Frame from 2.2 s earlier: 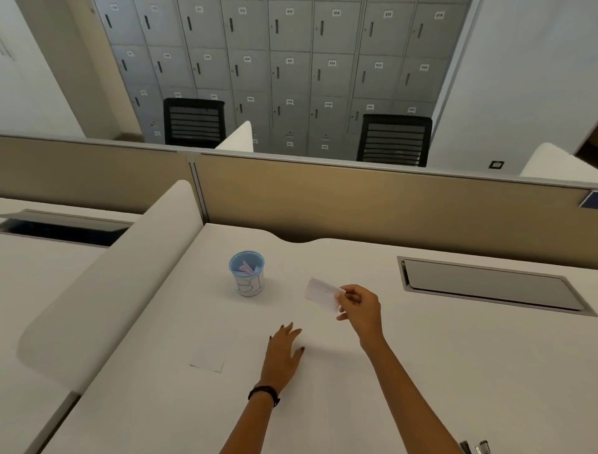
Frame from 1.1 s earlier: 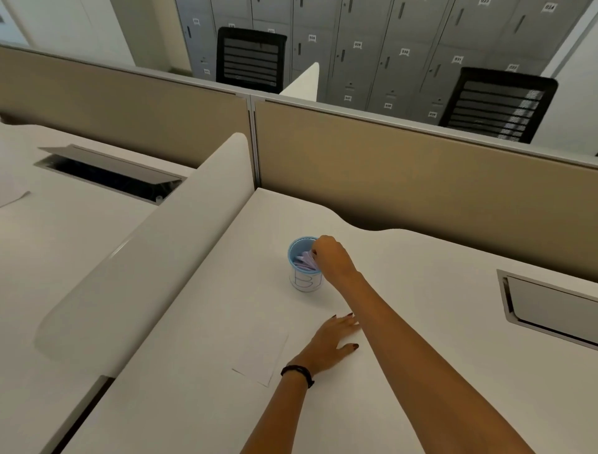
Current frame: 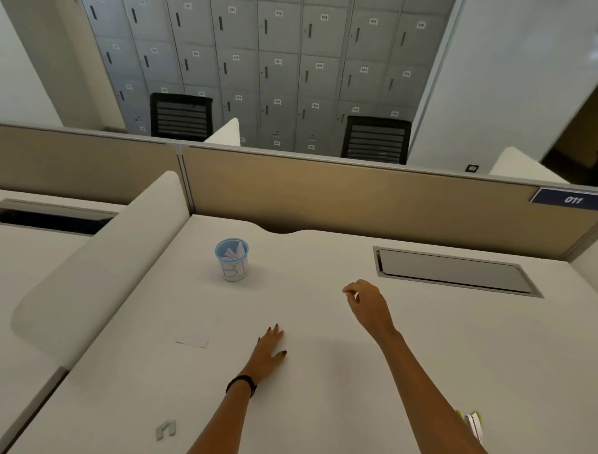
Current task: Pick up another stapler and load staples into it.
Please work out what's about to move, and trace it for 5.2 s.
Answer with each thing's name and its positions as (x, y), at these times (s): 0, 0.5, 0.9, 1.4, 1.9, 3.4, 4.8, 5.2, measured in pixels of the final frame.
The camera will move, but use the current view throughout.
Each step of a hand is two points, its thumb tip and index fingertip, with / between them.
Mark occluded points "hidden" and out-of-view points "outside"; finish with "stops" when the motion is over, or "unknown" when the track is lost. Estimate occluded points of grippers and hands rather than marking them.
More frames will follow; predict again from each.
green-tipped metal stapler: (473, 426) (479, 434) outside outside outside (344, 392) (354, 363) (364, 377)
left hand: (284, 347)/(279, 324) (321, 399)/(315, 365) (364, 418)/(359, 393) (412, 411)/(412, 401) (377, 394)/(385, 394) (291, 320)/(315, 325) (322, 317)/(345, 332) (341, 328)/(362, 345)
right hand: (350, 291)/(344, 292) (472, 431)/(462, 409) outside/(482, 432) (407, 429)/(426, 390) (378, 409)/(378, 406) (349, 372)/(362, 354) (372, 364)/(364, 362) (363, 335)/(359, 324)

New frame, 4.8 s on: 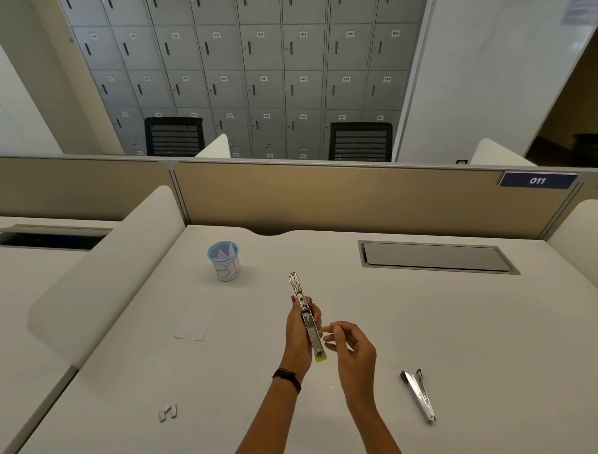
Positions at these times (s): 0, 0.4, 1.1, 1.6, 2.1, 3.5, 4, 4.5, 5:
green-tipped metal stapler: (307, 316) (317, 327) (321, 337) (319, 339) (320, 343) (305, 333) (225, 378) (128, 451) (132, 437)
left hand: (295, 296)/(315, 306) (313, 303)/(331, 317) (319, 311)/(329, 337) (319, 317)/(330, 337) (317, 320)/(330, 343) (298, 310)/(311, 330) (224, 352)/(238, 367) (123, 427)/(133, 437) (127, 412)/(137, 423)
right hand: (337, 329)/(329, 328) (329, 305)/(325, 296) (324, 298)/(323, 289) (326, 292)/(326, 293) (326, 301)/(324, 302) (302, 333)/(302, 326) (223, 358)/(221, 356) (172, 407)/(173, 399) (181, 408)/(169, 398)

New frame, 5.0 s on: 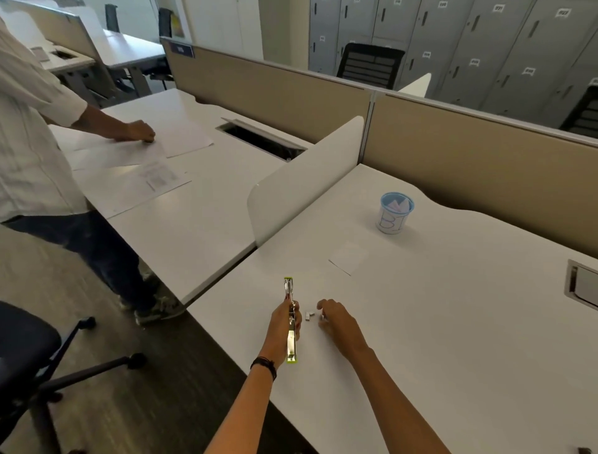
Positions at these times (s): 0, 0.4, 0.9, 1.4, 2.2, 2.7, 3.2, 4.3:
green-tipped metal stapler: (292, 320) (321, 312) (416, 322) (479, 341) (496, 347) (501, 351) (499, 351) (487, 369)
small strip of staples: (323, 317) (355, 295) hidden hidden hidden hidden hidden hidden
left hand: (292, 300)/(297, 312) (324, 291)/(332, 306) (421, 299)/(428, 323) (489, 319)/(498, 345) (505, 324)/(511, 353) (510, 326)/(515, 355) (507, 323)/(517, 354) (508, 355)/(514, 375)
right hand: (324, 321)/(318, 307) (353, 296)/(359, 280) (426, 303)/(441, 276) (496, 313)/(520, 284) (508, 328)/(535, 295) (514, 330)/(544, 299) (528, 333)/(528, 331) (538, 356)/(530, 354)

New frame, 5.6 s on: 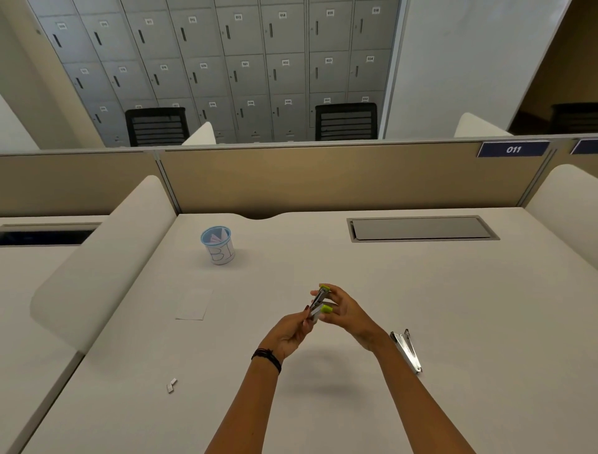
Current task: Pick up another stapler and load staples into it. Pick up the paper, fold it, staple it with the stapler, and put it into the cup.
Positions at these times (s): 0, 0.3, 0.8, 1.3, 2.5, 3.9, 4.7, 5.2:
green-tipped metal stapler: (319, 303) (322, 303) (328, 297) (329, 299) (328, 300) (318, 290) (251, 298) (215, 313)
small white paper sheet: (193, 304) (193, 304) (193, 304) (193, 304) (193, 304) (193, 304) (189, 294) (187, 289)
left hand: (307, 310)/(317, 312) (318, 302)/(326, 311) (320, 303)/(327, 309) (322, 304)/(329, 311) (317, 294)/(330, 318) (314, 288)/(323, 309) (202, 307)/(184, 297) (194, 303)/(184, 298)
right hand: (316, 315)/(318, 287) (324, 298)/(323, 289) (330, 293)/(327, 287) (331, 295)/(330, 291) (352, 276)/(326, 274) (337, 271)/(318, 279) (242, 298)/(240, 300) (216, 311)/(200, 301)

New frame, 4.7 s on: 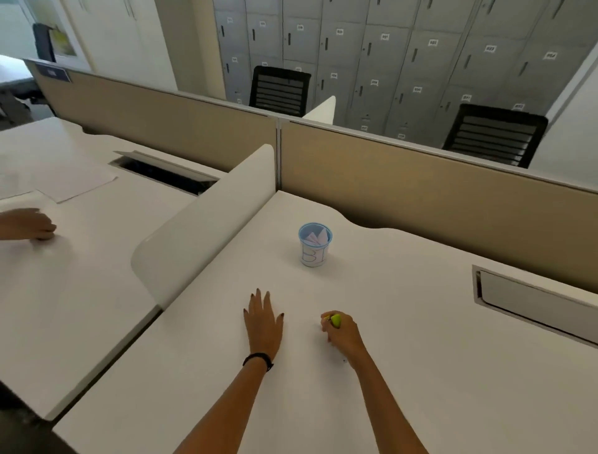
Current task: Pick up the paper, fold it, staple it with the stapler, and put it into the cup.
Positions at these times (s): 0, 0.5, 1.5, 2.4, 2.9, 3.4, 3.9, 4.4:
green-tipped metal stapler: (336, 326) (291, 321) (400, 317) (450, 349) (462, 366) (489, 391) (468, 401) (457, 381)
small white paper sheet: (275, 300) (273, 290) (369, 292) (428, 363) (444, 386) (446, 401) (450, 408) (437, 397)
left hand: (280, 311)/(265, 291) (273, 302)/(263, 291) (355, 289)/(357, 277) (402, 319)/(404, 309) (416, 333)/(410, 326) (411, 341)/(408, 338) (408, 347)/(413, 347) (405, 351)/(399, 348)
right hand: (326, 322)/(322, 321) (293, 320)/(279, 300) (381, 291)/(379, 287) (436, 343)/(423, 343) (451, 361)/(436, 364) (490, 354)/(488, 330) (443, 355)/(429, 360) (430, 353)/(425, 358)

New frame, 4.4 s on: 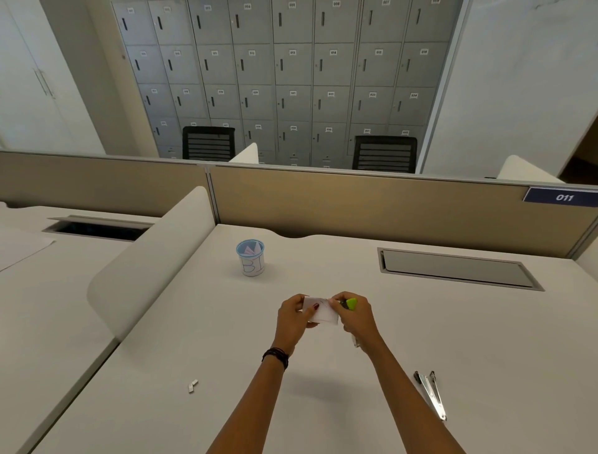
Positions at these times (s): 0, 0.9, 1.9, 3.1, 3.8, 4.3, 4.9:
green-tipped metal stapler: (351, 314) (339, 327) (337, 320) (436, 362) (470, 395) (476, 409) (476, 409)
small white paper sheet: (322, 311) (323, 294) (329, 299) (342, 308) (361, 322) (361, 315) (346, 302)
left hand: (316, 304)/(313, 304) (313, 297)/(315, 287) (323, 303)/(326, 292) (334, 311)/(336, 299) (343, 307)/(353, 310) (349, 309)/(347, 293) (336, 296)/(333, 282)
right hand: (332, 301)/(329, 305) (329, 309)/(325, 305) (328, 300)/(325, 302) (428, 357)/(437, 376) (462, 392)/(474, 405) (394, 312)/(389, 317) (351, 301)/(353, 297)

